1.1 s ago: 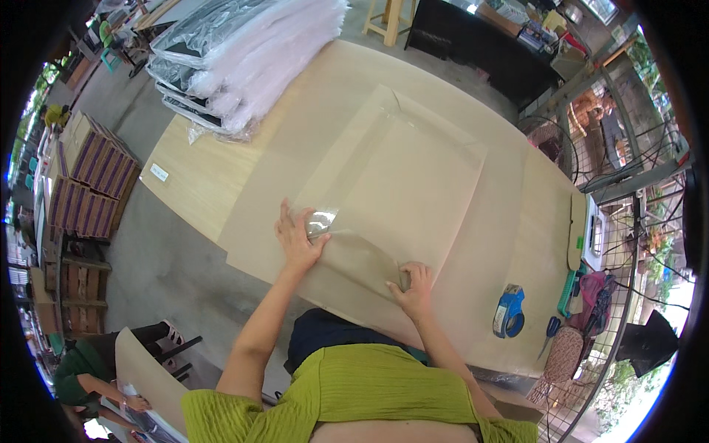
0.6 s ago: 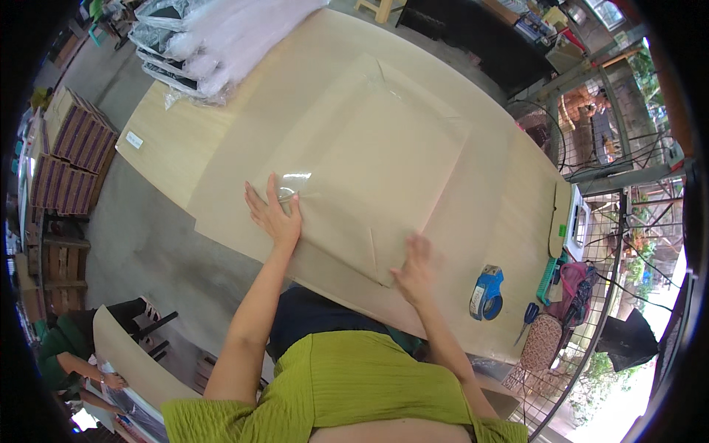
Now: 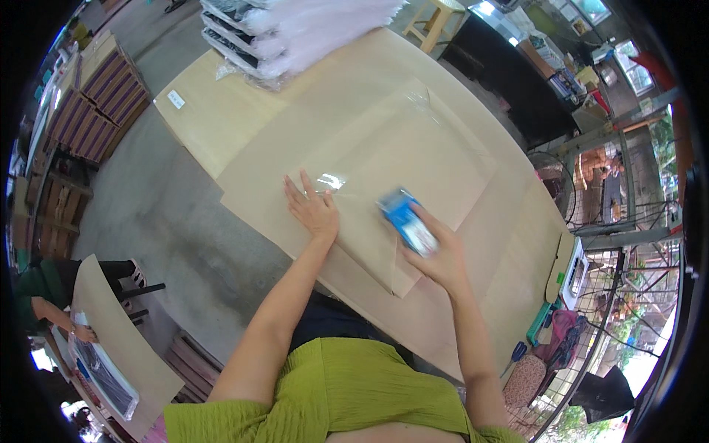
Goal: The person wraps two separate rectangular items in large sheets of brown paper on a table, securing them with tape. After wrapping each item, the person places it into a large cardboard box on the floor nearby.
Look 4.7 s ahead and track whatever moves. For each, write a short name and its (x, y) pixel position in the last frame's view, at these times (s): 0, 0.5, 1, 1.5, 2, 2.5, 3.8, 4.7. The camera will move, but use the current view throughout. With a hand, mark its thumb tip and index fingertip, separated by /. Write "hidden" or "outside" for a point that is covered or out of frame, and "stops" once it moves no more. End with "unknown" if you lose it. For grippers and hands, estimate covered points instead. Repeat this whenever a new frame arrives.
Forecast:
blue tape dispenser: (408, 224) (358, 193) (390, 232) (437, 273) (405, 229) (398, 247) (395, 233) (392, 220)
left hand: (327, 191)/(300, 170) (326, 194)/(300, 176) (326, 193)/(304, 170) (325, 192)/(305, 169) (330, 193)/(311, 171) (389, 204)/(379, 218) (335, 203)/(341, 178) (292, 161)/(297, 148)
right hand: (410, 251)/(419, 205) (347, 190)/(342, 168) (387, 238)/(384, 210) (427, 276)/(428, 261) (410, 260)/(413, 220) (403, 267)/(405, 237) (396, 242)/(387, 211) (393, 241)/(409, 208)

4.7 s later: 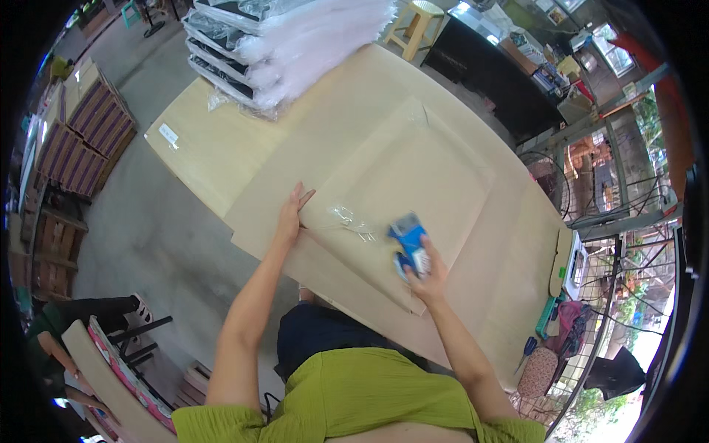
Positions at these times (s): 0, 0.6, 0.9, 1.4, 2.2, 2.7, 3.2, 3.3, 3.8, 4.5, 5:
brown paper-wrapped package: (405, 202) (410, 199) (412, 204) (420, 203) (539, 121) (640, 334) outside outside outside outside outside
blue tape dispenser: (410, 247) (396, 245) (484, 303) (487, 311) stops
left hand: (304, 194)/(305, 179) (298, 187)/(308, 182) (303, 170)/(306, 163) (307, 170)/(320, 170) (364, 51)/(382, 53) (489, 223)/(512, 219) (474, 425)/(480, 424) (474, 430)/(476, 432) (438, 442)/outside (413, 431)/(400, 432) outside
right hand: (410, 265)/(425, 234) (397, 267)/(412, 236) (467, 322)/(484, 299) (444, 285)/(445, 278) (576, 237)/(562, 222) unknown

